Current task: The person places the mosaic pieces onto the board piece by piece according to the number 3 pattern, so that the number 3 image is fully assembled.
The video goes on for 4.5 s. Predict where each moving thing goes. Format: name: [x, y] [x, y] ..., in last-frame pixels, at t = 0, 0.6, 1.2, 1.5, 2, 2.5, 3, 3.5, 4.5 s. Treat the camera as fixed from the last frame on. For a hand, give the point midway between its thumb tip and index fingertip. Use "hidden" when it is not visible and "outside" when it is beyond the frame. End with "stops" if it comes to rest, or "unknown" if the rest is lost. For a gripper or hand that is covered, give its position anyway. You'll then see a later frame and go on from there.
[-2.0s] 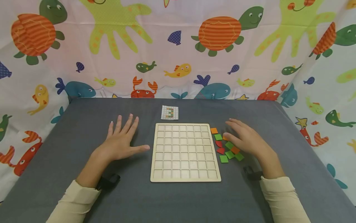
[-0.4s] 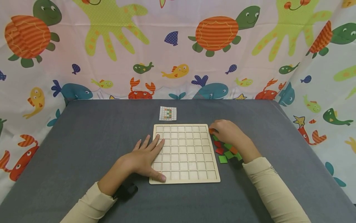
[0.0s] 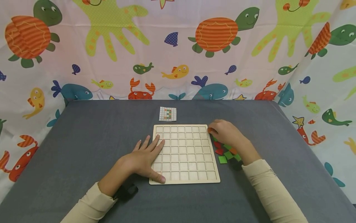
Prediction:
orange square tile: [210, 131] [199, 133] [190, 133] [186, 134] [179, 135] [174, 136] stops
right hand: [210, 132] [199, 135] [190, 136] [187, 137] [180, 137] [176, 137] [175, 140] [195, 140] [218, 137]

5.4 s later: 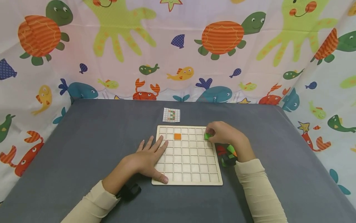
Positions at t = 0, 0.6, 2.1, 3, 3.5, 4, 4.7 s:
green square tile: [207, 136] [202, 136] [186, 136] stops
right hand: [208, 137] [203, 138] [189, 138] [187, 138] [188, 141] [216, 145] [218, 142]

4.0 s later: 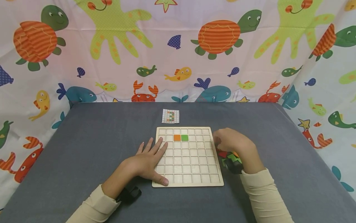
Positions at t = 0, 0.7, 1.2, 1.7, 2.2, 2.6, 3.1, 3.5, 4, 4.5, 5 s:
red quarter-circle tile: hidden hidden [219, 141] [217, 139] [218, 137] [212, 137] [204, 137] [198, 137] [193, 137] [192, 137] [190, 138]
right hand: [216, 145] [217, 142] [219, 137] [218, 139] [218, 138] [212, 139] [203, 138] [199, 138] [195, 139] [193, 140] [196, 144]

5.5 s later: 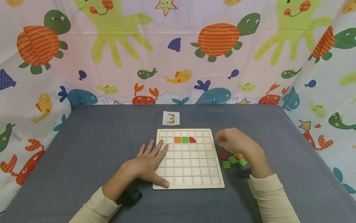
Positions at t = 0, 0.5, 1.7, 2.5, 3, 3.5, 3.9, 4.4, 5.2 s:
green square tile: hidden hidden [222, 145] [212, 143] [201, 145] [196, 145] [193, 146] stops
right hand: [218, 144] [231, 150] [223, 145] [212, 144] [202, 146] [199, 147] [198, 147] [197, 146] [228, 145]

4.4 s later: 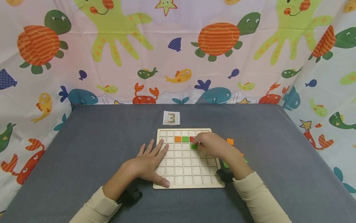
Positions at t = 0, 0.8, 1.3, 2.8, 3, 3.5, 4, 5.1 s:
orange square tile: [230, 141] [230, 142] [230, 143] [205, 150] [203, 151] [195, 153] stops
right hand: [197, 146] [229, 145] [229, 144] [206, 151] [203, 152] [198, 153] [195, 153] [226, 163]

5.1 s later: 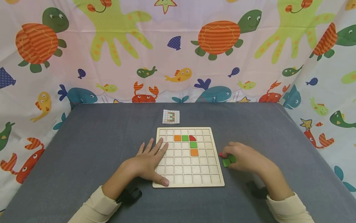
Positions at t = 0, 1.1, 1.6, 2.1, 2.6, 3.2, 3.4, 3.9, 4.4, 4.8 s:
green square tile: [226, 163] [221, 157] [206, 151] [196, 150] [188, 152] stops
orange square tile: [239, 154] [239, 154] [239, 154] [239, 154] [239, 154] [239, 154] [239, 154] [236, 154] [233, 151] [227, 148]
green square tile: [243, 161] [243, 161] [243, 161] [243, 161] [243, 161] [243, 161] [243, 161] [243, 161] [240, 158] [237, 156]
right hand: [226, 162] [220, 158] [208, 152] [196, 152] [188, 154] [189, 153] [199, 149] [236, 157] [233, 151] [235, 153]

